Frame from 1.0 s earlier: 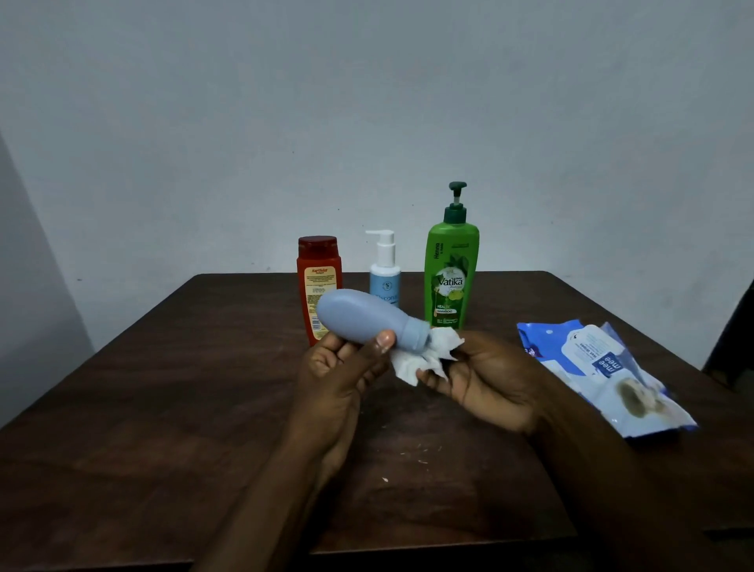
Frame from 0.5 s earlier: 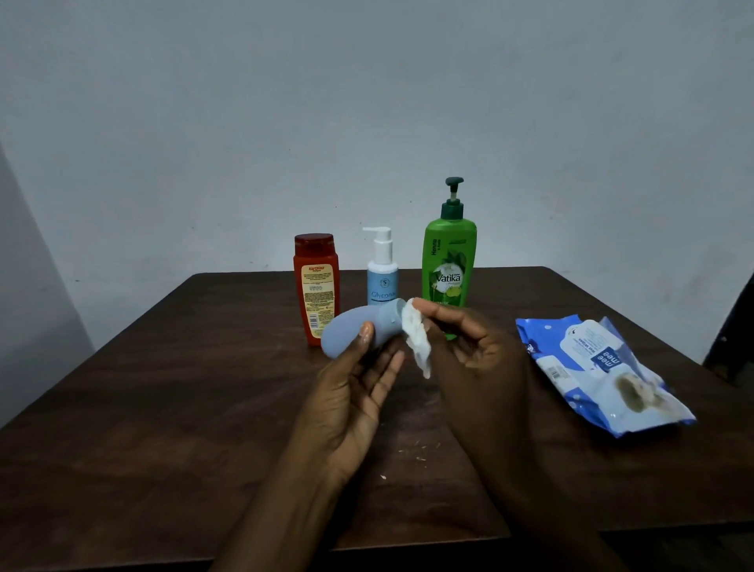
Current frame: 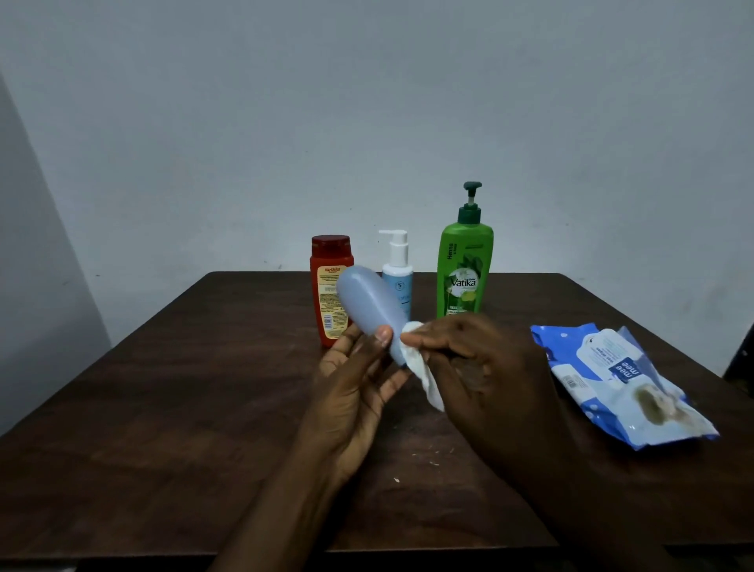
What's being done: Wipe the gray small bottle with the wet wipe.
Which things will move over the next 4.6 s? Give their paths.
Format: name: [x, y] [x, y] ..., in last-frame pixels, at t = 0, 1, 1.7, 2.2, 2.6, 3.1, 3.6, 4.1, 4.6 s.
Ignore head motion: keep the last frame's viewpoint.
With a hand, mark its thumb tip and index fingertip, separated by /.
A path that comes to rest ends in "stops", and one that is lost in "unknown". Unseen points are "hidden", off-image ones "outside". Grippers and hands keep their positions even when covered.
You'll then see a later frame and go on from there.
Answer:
small gray squeeze bottle: [375, 311] [420, 319] [413, 310] [424, 320] [406, 313] [408, 316] [401, 336] [338, 340] [268, 303]
white wet wipe: [421, 363] [415, 345] [410, 323] [462, 285] [431, 321] [429, 285] [433, 342] [369, 364] [357, 374]
left hand: [388, 337]/[389, 316] [426, 379]/[413, 333] [426, 356]/[401, 314] [414, 361]/[403, 316] [388, 328]/[409, 313] [386, 329]/[410, 320] [388, 339]/[405, 326] [330, 342]/[331, 317] [259, 305]/[260, 290]
right hand: [433, 342]/[412, 332] [430, 339]/[414, 327] [419, 332]/[414, 306] [449, 264]/[433, 255] [424, 301]/[422, 288] [427, 277]/[414, 259] [431, 318]/[429, 304] [366, 348]/[366, 334] [354, 362]/[350, 352]

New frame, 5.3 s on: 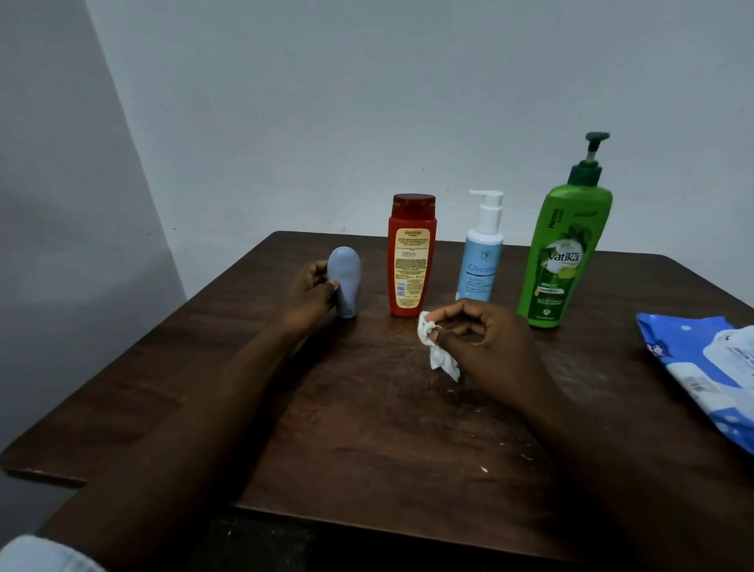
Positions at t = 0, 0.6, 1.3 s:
white wet wipe: [437, 348] [437, 347] [474, 344]
left hand: [333, 279]/[333, 266] [335, 278]/[335, 262] [414, 293]/[427, 287]
right hand: [434, 332]/[430, 322] [434, 331]/[430, 321] [477, 330]/[469, 318]

